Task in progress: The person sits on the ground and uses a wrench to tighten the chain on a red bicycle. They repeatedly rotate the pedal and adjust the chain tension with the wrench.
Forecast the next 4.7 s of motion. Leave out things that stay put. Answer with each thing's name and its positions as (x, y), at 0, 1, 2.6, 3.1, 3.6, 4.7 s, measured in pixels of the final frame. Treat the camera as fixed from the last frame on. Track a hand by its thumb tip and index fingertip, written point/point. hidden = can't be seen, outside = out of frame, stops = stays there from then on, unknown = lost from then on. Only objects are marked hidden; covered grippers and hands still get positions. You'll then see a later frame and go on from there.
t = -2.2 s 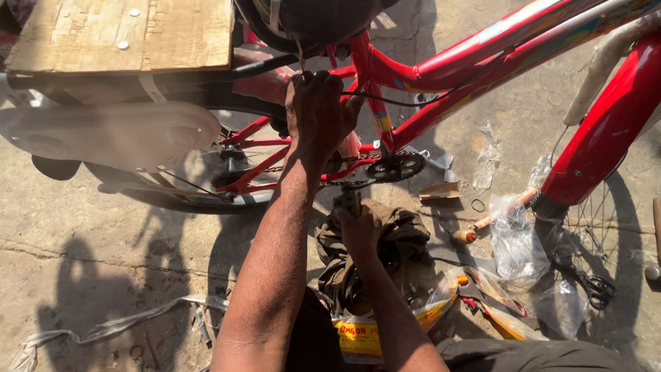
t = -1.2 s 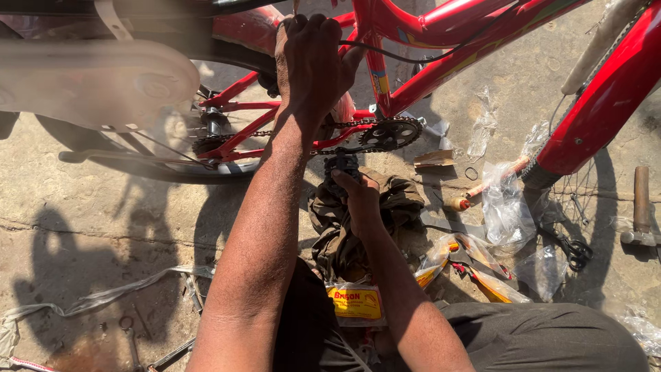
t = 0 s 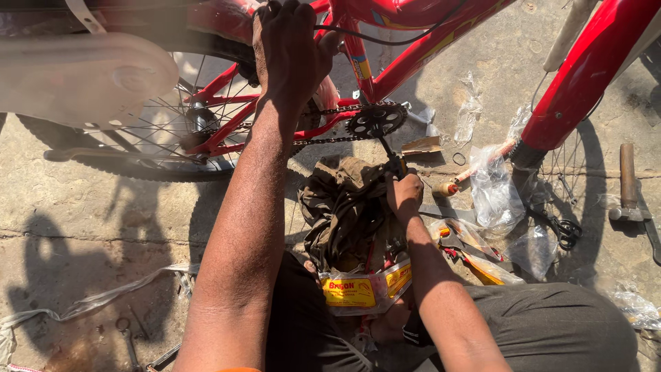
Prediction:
black bicycle pedal and crank: (397, 167) (344, 178) (360, 179) stops
clear plastic packet with yellow label: (387, 281) (387, 281) (401, 266) (411, 268) (411, 278) (408, 273)
right hand: (390, 177)/(401, 186) (339, 184)/(350, 191) (373, 248)/(380, 247) (446, 214)/(450, 211) (450, 242)/(459, 232) (386, 144)/(395, 110)

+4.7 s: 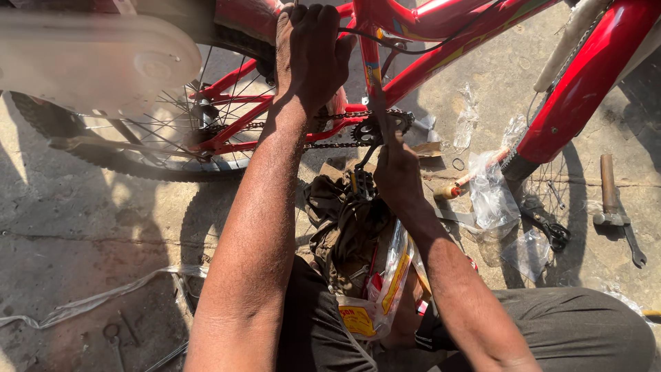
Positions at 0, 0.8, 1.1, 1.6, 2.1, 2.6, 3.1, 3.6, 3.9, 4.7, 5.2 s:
black bicycle pedal and crank: (360, 183) (360, 183) (360, 183) (360, 183) (354, 184) (351, 151) (348, 150) (346, 143) (347, 138) (352, 139) (356, 139)
large open-ended wrench: (384, 129) (370, 139) (397, 152) (365, 219) (351, 241) (351, 241) (351, 241) (355, 238) (377, 222) (453, 167) (457, 151)
left hand: (352, 39)/(338, 25) (349, 39)/(335, 28) (351, 41)/(335, 30) (351, 41)/(337, 24) (348, 42)/(333, 25) (348, 43)/(332, 31) (340, 56)/(329, 26) (363, 138)/(343, 141) (360, 136)/(353, 142) (363, 136)/(353, 137) (362, 129)/(357, 135)
right hand: (390, 146)/(402, 113) (385, 147)/(382, 108) (389, 168)/(392, 143) (375, 221)/(376, 215) (360, 192)/(348, 204) (364, 156)/(335, 160) (362, 241)/(370, 239) (359, 249)/(361, 227) (373, 231)/(379, 224) (429, 171)/(433, 164) (436, 161)/(442, 155)

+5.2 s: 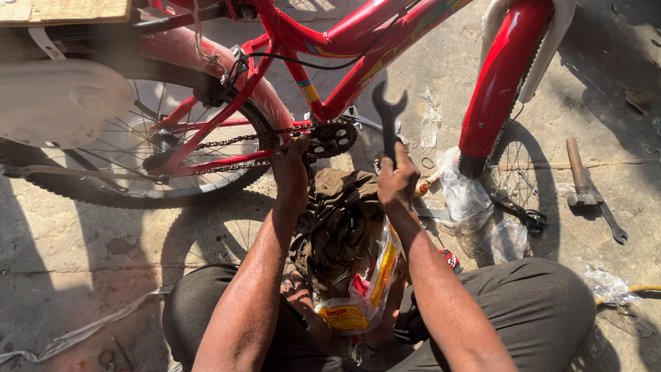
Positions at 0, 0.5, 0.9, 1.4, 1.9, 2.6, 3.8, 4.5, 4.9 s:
red bicycle: (306, 85) (299, 84) (299, 81) (300, 87) (304, 90) (305, 87) (296, 97) (303, 83) (295, 80)
black bicycle pedal and crank: (297, 147) (318, 146) (319, 142) (317, 140) (311, 141) (312, 139) (321, 150) (331, 134) (337, 137)
large open-ended wrench: (389, 145) (398, 164) (389, 151) (380, 142) (389, 150) (355, 191) (346, 153) (326, 157) (332, 151)
left hand: (303, 137)/(302, 143) (317, 115)/(323, 133) (314, 111)/(319, 127) (323, 122)/(315, 131) (320, 133)/(311, 138) (322, 128)/(310, 135) (294, 111)/(284, 113) (255, 84)/(235, 55) (253, 90)/(228, 59)
right hand: (386, 158)/(392, 152) (387, 178)/(383, 173) (384, 158)/(383, 172) (372, 162)/(370, 159) (377, 177)/(376, 178) (359, 188)/(351, 190) (328, 168)/(351, 152) (326, 161)/(341, 150) (334, 158)/(351, 157)

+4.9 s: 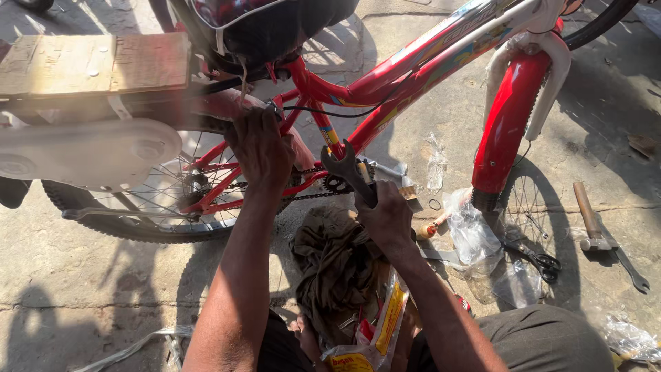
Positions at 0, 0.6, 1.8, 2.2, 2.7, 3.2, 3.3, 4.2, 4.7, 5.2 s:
black bicycle pedal and crank: (362, 176) (385, 182) (393, 196) (394, 195) (400, 202) (378, 218) (369, 223) (360, 226) stops
large open-ended wrench: (364, 189) (392, 181) (392, 198) (376, 176) (410, 199) (395, 214) (383, 224) (389, 190) (368, 193) (391, 211)
right hand: (358, 194)/(373, 194) (382, 191)/(395, 195) (388, 204)/(396, 181) (370, 194)/(375, 173) (394, 209)/(408, 215) (377, 221)/(392, 227) (368, 225)/(382, 234) (389, 199)/(390, 189) (375, 200)/(366, 178) (379, 218)/(388, 218)

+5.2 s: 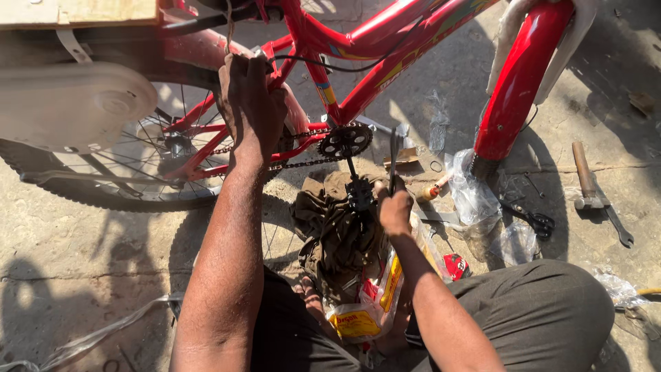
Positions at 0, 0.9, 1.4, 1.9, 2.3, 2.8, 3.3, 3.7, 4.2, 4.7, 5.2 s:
black bicycle pedal and crank: (359, 193) (304, 191) (301, 182) (301, 182) (301, 182) (301, 182) (305, 182) (314, 160) (324, 155) stops
large open-ended wrench: (393, 176) (322, 210) (400, 168) (384, 166) (378, 163) (374, 182) (328, 182) (341, 165) (387, 140) (380, 157) (382, 165)
right hand: (380, 184)/(389, 184) (314, 197)/(308, 209) (392, 181)/(393, 178) (384, 175)/(381, 171) (382, 166)/(390, 159) (354, 187)/(359, 191) (303, 192)/(312, 195) (314, 171)/(318, 176) (383, 148)/(377, 156) (389, 162)/(388, 157) (392, 166)/(389, 169)

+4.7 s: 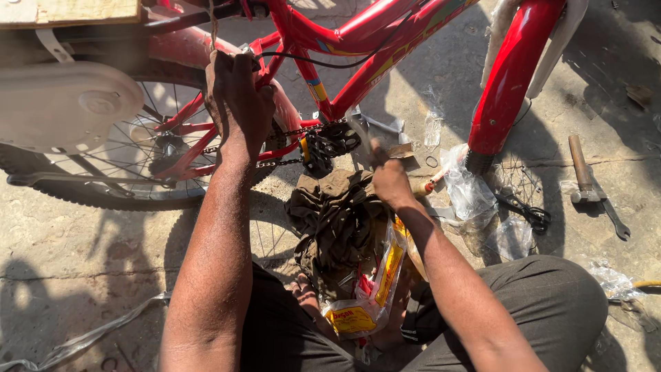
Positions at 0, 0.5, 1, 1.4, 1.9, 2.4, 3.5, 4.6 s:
black bicycle pedal and crank: (315, 154) (315, 154) (315, 154) (318, 149) (340, 139) (394, 152) (396, 154) (395, 165)
large open-ended wrench: (375, 155) (377, 163) (370, 175) (319, 170) (344, 164) (415, 166) (400, 156) (392, 155)
right hand: (384, 160)/(383, 155) (387, 164)/(385, 167) (353, 173)/(358, 179) (301, 176)/(312, 159) (321, 160)/(340, 156) (401, 157)/(411, 171) (391, 165)/(390, 168) (373, 160)/(385, 152)

